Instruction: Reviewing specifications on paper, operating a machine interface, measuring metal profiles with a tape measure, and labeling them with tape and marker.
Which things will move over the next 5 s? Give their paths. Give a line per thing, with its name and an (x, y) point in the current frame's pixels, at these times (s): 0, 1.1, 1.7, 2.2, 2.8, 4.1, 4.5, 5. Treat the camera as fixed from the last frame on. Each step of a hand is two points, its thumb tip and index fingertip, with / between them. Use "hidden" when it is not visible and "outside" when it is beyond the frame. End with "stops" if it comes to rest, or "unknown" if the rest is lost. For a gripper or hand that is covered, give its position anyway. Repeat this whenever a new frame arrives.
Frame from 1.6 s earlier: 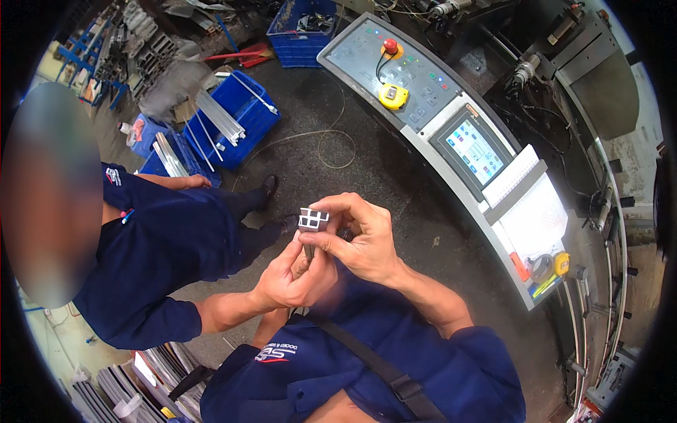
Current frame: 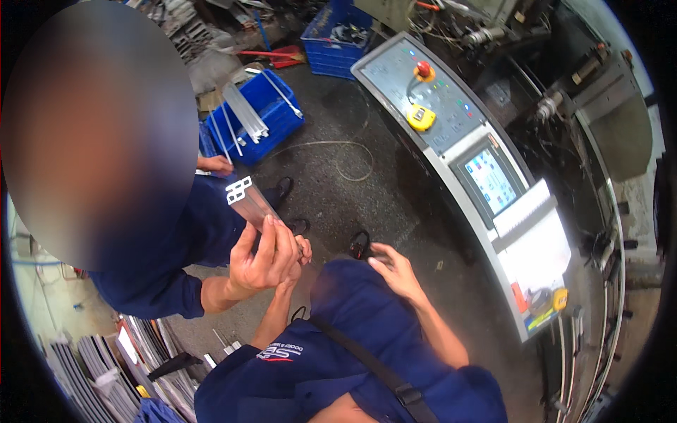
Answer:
bundle of silver aluminium profiles: (264, 219) (587, 329) (318, 156) (350, 78) (323, 89) (421, 161) stops
flat grey metal bar: (527, 222) (527, 222) (527, 222) (527, 222) (527, 222) (528, 224) (537, 244) (532, 228)
left hand: (279, 245)/(301, 249) (234, 220)/(270, 221) (185, 175)/(205, 176) (200, 158)/(223, 157) (260, 155)/(265, 164) (369, 187)/(365, 187) (366, 200)/(361, 203) (354, 206)/(349, 210)
right hand: (372, 261)/(374, 245) (406, 289)/(408, 275) (424, 230)/(432, 242) (451, 190)/(451, 191) (524, 155)/(524, 156) (493, 245)/(501, 252) (505, 261)/(505, 260) (497, 248)/(504, 252)

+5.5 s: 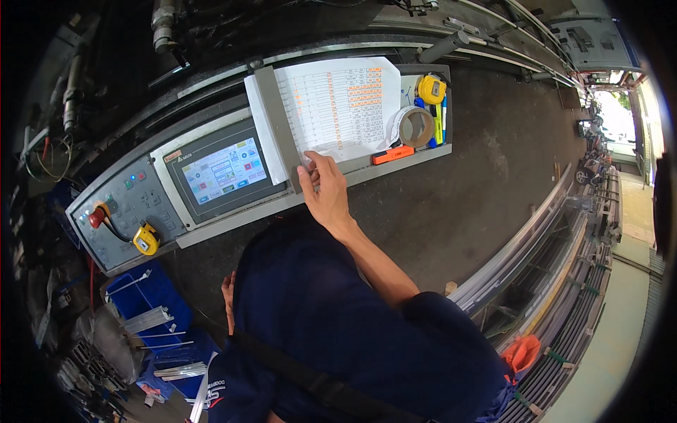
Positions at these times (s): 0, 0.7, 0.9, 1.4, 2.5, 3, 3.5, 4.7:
roll of white printed tape: (413, 127) (413, 127) (413, 127) (413, 127) (413, 127) hidden hidden (396, 191)
left hand: (233, 268)/(237, 270) (231, 265)/(233, 265) (229, 264)/(231, 264) (229, 262)/(231, 262) (239, 264)/(242, 266) (244, 260)/(243, 262) (202, 332)/(204, 322) (298, 298)/(290, 282)
right hand: (301, 171)/(307, 155) (314, 148)/(312, 130) (312, 150)/(313, 131) (320, 139)/(314, 128) (323, 144)/(315, 141) (336, 148)/(334, 135) (330, 158)/(333, 138) (407, 180)/(402, 160)

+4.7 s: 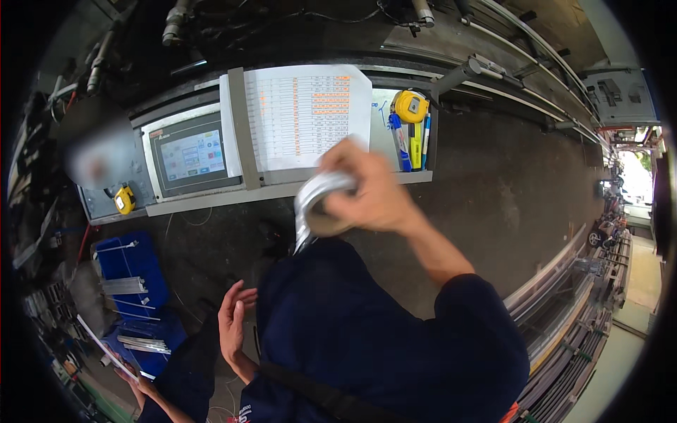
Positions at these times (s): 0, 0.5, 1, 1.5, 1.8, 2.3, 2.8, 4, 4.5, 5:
bundle of silver aluminium profiles: (107, 351) (107, 351) (107, 351) (107, 351) (107, 351) (111, 336) (101, 339) (116, 393) stops
roll of white printed tape: (326, 203) (235, 333) (194, 377) (136, 330) (102, 298) (101, 308) (99, 307) (93, 318) (136, 316) (176, 310)
left hand: (234, 296)/(236, 281) (225, 336)/(220, 328) (195, 386)/(189, 388) (147, 373)/(134, 371) (100, 333)/(86, 335) (100, 315)/(107, 318) (89, 312)/(102, 313) (92, 325)/(89, 317) (115, 313)/(119, 307) (151, 293)/(158, 292)
right hand: (337, 192)/(334, 169) (234, 349)/(214, 328) (196, 380)/(193, 375) (133, 333)/(133, 330) (96, 301)/(99, 298) (91, 311)/(100, 310) (90, 308)/(99, 307) (93, 328)/(85, 316) (177, 278)/(187, 259) (379, 162)/(386, 155)

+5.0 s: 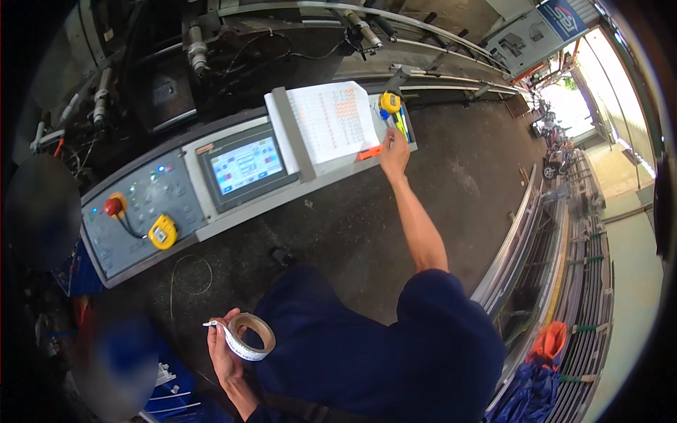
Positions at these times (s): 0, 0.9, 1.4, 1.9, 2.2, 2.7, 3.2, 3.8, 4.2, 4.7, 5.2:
roll of white printed tape: (250, 336) (311, 281) (304, 290) (253, 266) (223, 220) (220, 214) (228, 215) (235, 224) (239, 232) (247, 242) (249, 301)
blue and white marker: (389, 123) (388, 116) (387, 114) (396, 110) (304, 160) (270, 166) (285, 170) (300, 176) (306, 180) (334, 172) (411, 121)
left hand: (217, 325)/(224, 322) (290, 270)/(295, 261) (281, 284)/(285, 277) (224, 282)/(228, 270) (213, 254)/(210, 240) (223, 236)/(213, 248) (238, 238)/(226, 251) (244, 250)/(232, 262) (247, 259)/(234, 273) (251, 273)/(238, 285) (244, 315)/(240, 315)
right hand: (384, 136)/(385, 131) (390, 109)/(391, 104) (384, 115)/(389, 104) (400, 109)/(393, 99) (326, 160)/(302, 158) (258, 214)/(254, 195) (263, 218)/(262, 199) (275, 219)/(272, 203) (276, 219)/(275, 201) (295, 216)/(291, 196) (401, 123)/(399, 125)

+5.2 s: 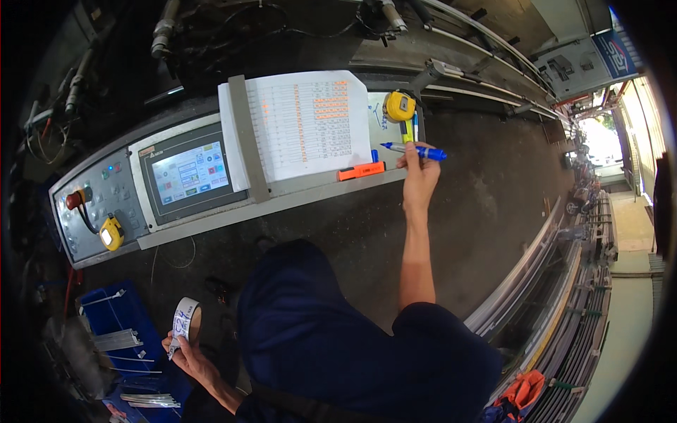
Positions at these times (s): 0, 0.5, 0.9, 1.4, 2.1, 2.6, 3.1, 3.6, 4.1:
roll of white printed tape: (186, 324) (203, 298) (199, 304) (203, 294) (202, 289) (199, 277) (210, 285) (152, 381) (141, 409)
blue and white marker: (415, 150) (385, 161) (417, 146) (416, 158) (393, 154) (408, 143) hidden hidden hidden
left hand: (178, 337)/(175, 335) (190, 318)/(187, 317) (190, 321)/(189, 324) (192, 310)/(190, 312) (189, 304)/(188, 306) (191, 295)/(187, 299) (208, 295)/(206, 283) (147, 399)/(150, 401) outside
right hand: (408, 144)/(406, 145) (378, 158)/(384, 146) (412, 146)/(412, 133) (420, 150)/(413, 157) (382, 155)/(386, 150) (396, 145)/(403, 141) (293, 205)/(284, 170) (172, 376)/(151, 369) (146, 399)/(137, 396)

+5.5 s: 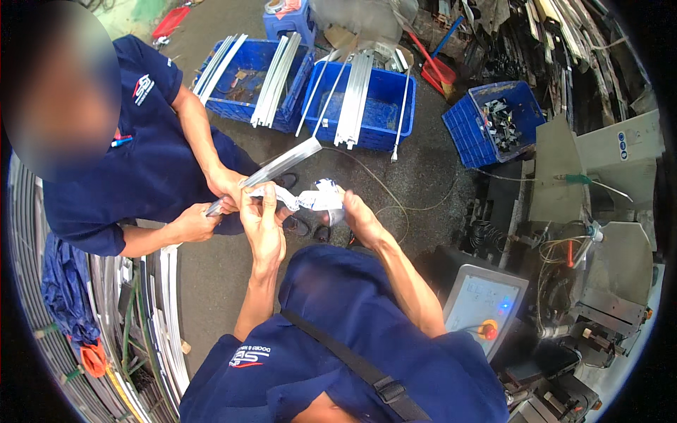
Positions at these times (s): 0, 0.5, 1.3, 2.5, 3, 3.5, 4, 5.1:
bundle of silver aluminium profiles: (267, 174) (267, 174) (275, 169) (293, 219) (342, 242) (406, 266) (433, 204) (251, 72)
roll of white printed tape: (332, 201) (368, 167) (347, 124) (344, 177) (417, 196) (414, 251) (441, 201) hidden
left hand: (267, 190)/(269, 184) (267, 183)/(265, 179) (268, 170)/(253, 163) (312, 220)/(307, 214) (410, 259)/(407, 252) (457, 328)/(456, 324) (437, 245)/(451, 236) (243, 107)/(238, 111)
right hand: (346, 191)/(320, 203) (352, 184)/(353, 188) (321, 140)/(339, 137) (324, 225)/(341, 201) (410, 191)/(411, 218) (397, 254)/(399, 267) (426, 175)/(426, 189) (303, 102)/(308, 117)

